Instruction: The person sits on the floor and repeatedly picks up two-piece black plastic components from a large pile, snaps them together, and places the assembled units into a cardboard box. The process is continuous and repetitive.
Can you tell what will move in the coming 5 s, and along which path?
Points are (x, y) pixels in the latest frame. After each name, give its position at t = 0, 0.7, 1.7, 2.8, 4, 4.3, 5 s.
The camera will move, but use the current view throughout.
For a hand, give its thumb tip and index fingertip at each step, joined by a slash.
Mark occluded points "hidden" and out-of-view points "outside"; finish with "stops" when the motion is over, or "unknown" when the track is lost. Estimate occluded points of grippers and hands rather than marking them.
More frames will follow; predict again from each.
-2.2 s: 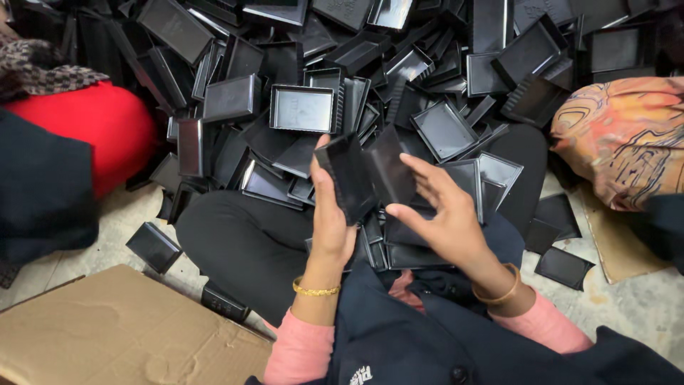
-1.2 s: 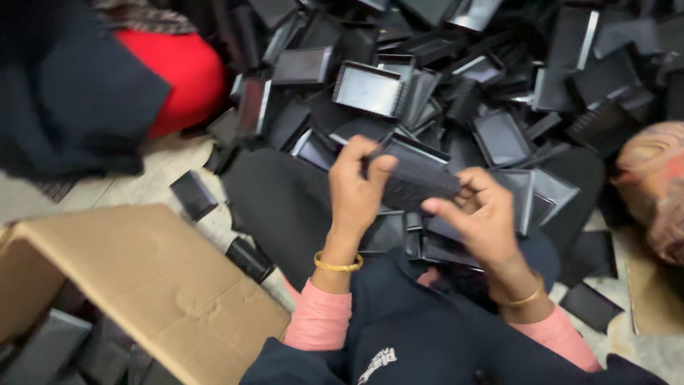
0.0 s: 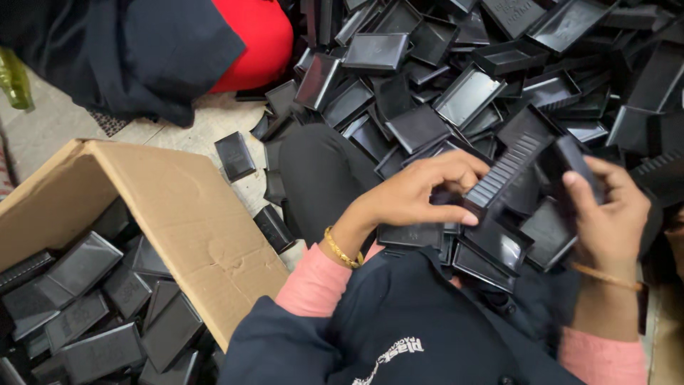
black ribbed case lid: (510, 166) (441, 185) (457, 195) hidden hidden hidden hidden
black plastic case base: (572, 171) (480, 179) (457, 189) hidden hidden hidden hidden
black plastic case base: hidden hidden hidden (398, 218) (387, 158) (425, 180) (424, 177)
black ribbed case lid: hidden hidden hidden (529, 150) (504, 140) (451, 163) (422, 185)
left hand: (470, 211)/(459, 188) (427, 150)/(471, 137) (443, 145)/(424, 160) (414, 219)/(422, 192) (353, 131)/(382, 121) (407, 134)/(429, 124) (385, 133)/(392, 153)
right hand: (561, 177)/(571, 163) (494, 192)/(507, 174) (470, 231)/(476, 202) (547, 154)/(554, 134) (481, 167)/(494, 115) (454, 202)/(477, 174) (440, 225)/(456, 192)

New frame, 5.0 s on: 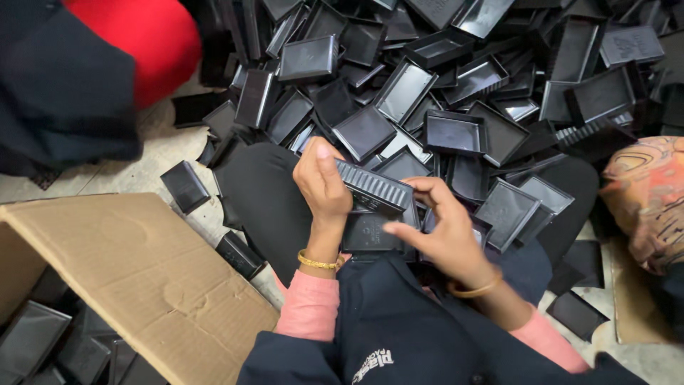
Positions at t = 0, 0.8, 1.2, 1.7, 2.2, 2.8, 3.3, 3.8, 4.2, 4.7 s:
closed black plastic case: (309, 58) (309, 58) (396, 113) (370, 165) hidden hidden hidden hidden hidden hidden
black plastic case base: hidden hidden hidden (428, 163) (427, 143) (406, 158) (462, 187) (411, 194) (423, 191) (419, 183)
black ribbed case lid: hidden hidden hidden hidden hidden (503, 189) (491, 156) (461, 173) (430, 191) (417, 192)
left hand: (323, 146)/(336, 163) (323, 116)/(323, 34) (377, 140)/(392, 79) (342, 140)/(368, 115) (188, 332)/(211, 239) (388, 129)/(395, 109) (438, 154)/(452, 149) (409, 155)/(414, 152) (425, 156)/(436, 145) (416, 166)/(387, 162)
right hand: (395, 226)/(405, 190) (478, 168)/(473, 153) (478, 187)/(484, 165) (465, 197)/(464, 162) (485, 193)/(484, 162) (482, 211)/(527, 178) (470, 180)/(507, 130) (447, 205)/(461, 152) (423, 226)/(434, 165) (442, 213)/(431, 189)

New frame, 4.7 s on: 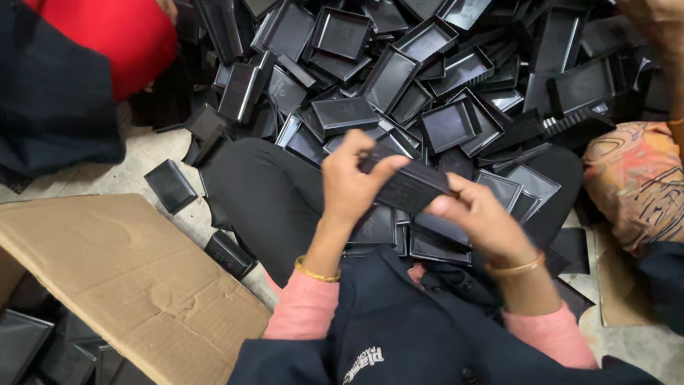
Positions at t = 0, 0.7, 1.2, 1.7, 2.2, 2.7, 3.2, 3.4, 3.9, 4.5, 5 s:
black plastic case base: hidden hidden (304, 167) (382, 183) (382, 179) (392, 181) (271, 172) hidden hidden hidden hidden
black ribbed case lid: hidden (392, 77) (384, 83) (421, 159) (418, 154) (398, 177) (278, 170) hidden hidden hidden hidden
black plastic case base: hidden hidden hidden hidden hidden hidden hidden hidden (355, 95) (374, 159) (395, 179)
black ribbed case lid: hidden hidden hidden hidden hidden hidden hidden hidden (398, 141) (461, 132) (403, 190)
left hand: (403, 160)/(374, 156) (301, 234)/(295, 157) (272, 147)/(284, 105) (361, 139)/(393, 131) (350, 142)/(389, 134) (346, 139)/(358, 155) (212, 158)/(223, 143) (211, 187)/(257, 172) (360, 112)/(356, 94) (334, 121)/(372, 107) (392, 141)/(383, 144)
right hand: (429, 206)/(418, 183) (449, 148)/(456, 131) (406, 103)/(374, 73) (440, 164)/(448, 112) (404, 209)/(424, 155) (411, 223)/(411, 188) (456, 146)/(451, 124) (433, 152)/(429, 128) (409, 159)/(409, 142) (457, 162)/(469, 122) (422, 184)/(402, 171)

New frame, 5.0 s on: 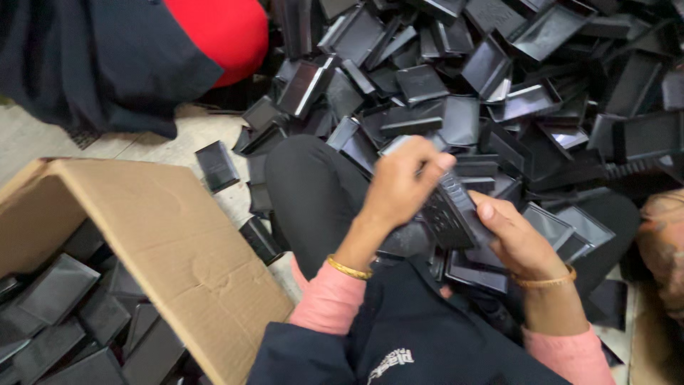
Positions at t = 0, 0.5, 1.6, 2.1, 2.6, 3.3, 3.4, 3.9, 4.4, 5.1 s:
black plastic case base: (440, 198) (448, 177) hidden hidden hidden hidden hidden hidden hidden hidden
black ribbed case lid: (447, 211) (443, 189) hidden hidden hidden hidden hidden hidden hidden hidden
black plastic case base: hidden hidden (398, 161) (399, 190) (423, 185) (436, 190) (425, 170) hidden hidden hidden
black ribbed case lid: hidden hidden hidden (482, 189) (433, 185) (432, 199) (421, 181) hidden hidden hidden
black plastic case base: hidden hidden hidden hidden hidden hidden hidden (439, 114) (437, 150) (440, 186)
black ribbed case lid: hidden hidden hidden hidden hidden hidden hidden (459, 174) (495, 182) (447, 187)
left hand: (446, 160)/(435, 162) (419, 171)/(401, 165) (381, 166)/(401, 130) (364, 145)/(398, 146) (398, 149)/(430, 142) (411, 163)/(406, 165) (399, 174)/(393, 156) (452, 140)/(456, 91) (430, 122)/(448, 105) (426, 146)/(448, 122)
right hand: (467, 207)/(447, 191) (468, 198)/(471, 177) (423, 225)/(451, 146) (481, 219)/(497, 175) (417, 233)/(448, 191) (454, 215)/(461, 199) (482, 197)/(485, 174) (431, 209)/(461, 170) (493, 223)/(512, 182) (450, 229)/(454, 185)

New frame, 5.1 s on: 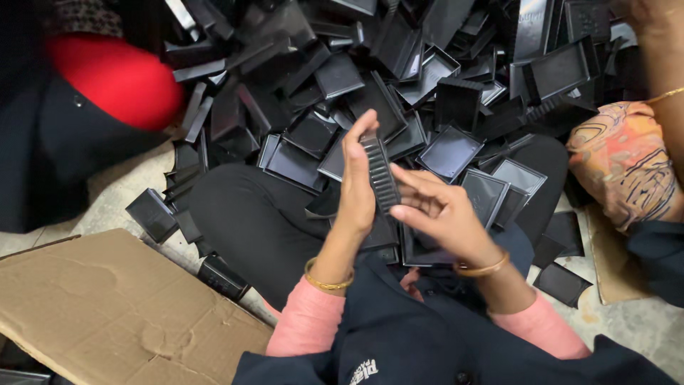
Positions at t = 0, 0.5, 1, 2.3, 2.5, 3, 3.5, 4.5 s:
black plastic case base: (373, 176) (360, 192) hidden hidden hidden hidden hidden hidden
black ribbed case lid: (382, 174) (359, 199) hidden hidden hidden hidden hidden hidden
black plastic case base: hidden hidden hidden (372, 180) (368, 183) (386, 172) hidden hidden
left hand: (345, 142)/(364, 109) (310, 155)/(326, 171) (214, 240)/(253, 209) (350, 145)/(364, 115) (341, 145)/(365, 119) (357, 146)/(343, 158) (247, 126)/(252, 120) (321, 140)/(355, 124)
right hand: (397, 214)/(391, 169) (374, 228)/(381, 196) (482, 104)/(506, 73) (382, 193)/(387, 150) (383, 195)/(382, 156) (393, 198)/(392, 178) (439, 96)/(425, 70) (380, 201)/(387, 144)

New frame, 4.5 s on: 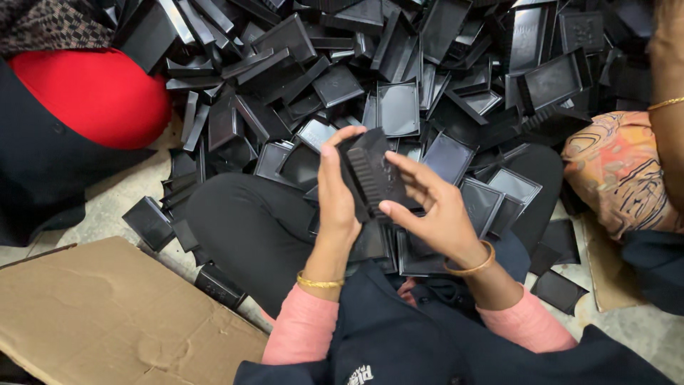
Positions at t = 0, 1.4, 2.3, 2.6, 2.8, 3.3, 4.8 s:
black plastic case base: hidden hidden (387, 194) (368, 204) (362, 192) (368, 193) hidden
black ribbed case lid: hidden hidden (411, 171) (390, 186) (397, 179) (378, 190) hidden
left hand: (324, 147)/(357, 132) (290, 156)/(284, 133) (353, 158)/(377, 142) (348, 159)/(384, 145) (329, 155)/(360, 135) (349, 159)/(370, 139) (328, 110)/(340, 84)
right hand: (381, 207)/(388, 152) (347, 42)/outside (402, 176)/(403, 149) (380, 208)/(395, 146) (384, 200)/(399, 141) (381, 204)/(384, 171) (396, 120)/(429, 61)

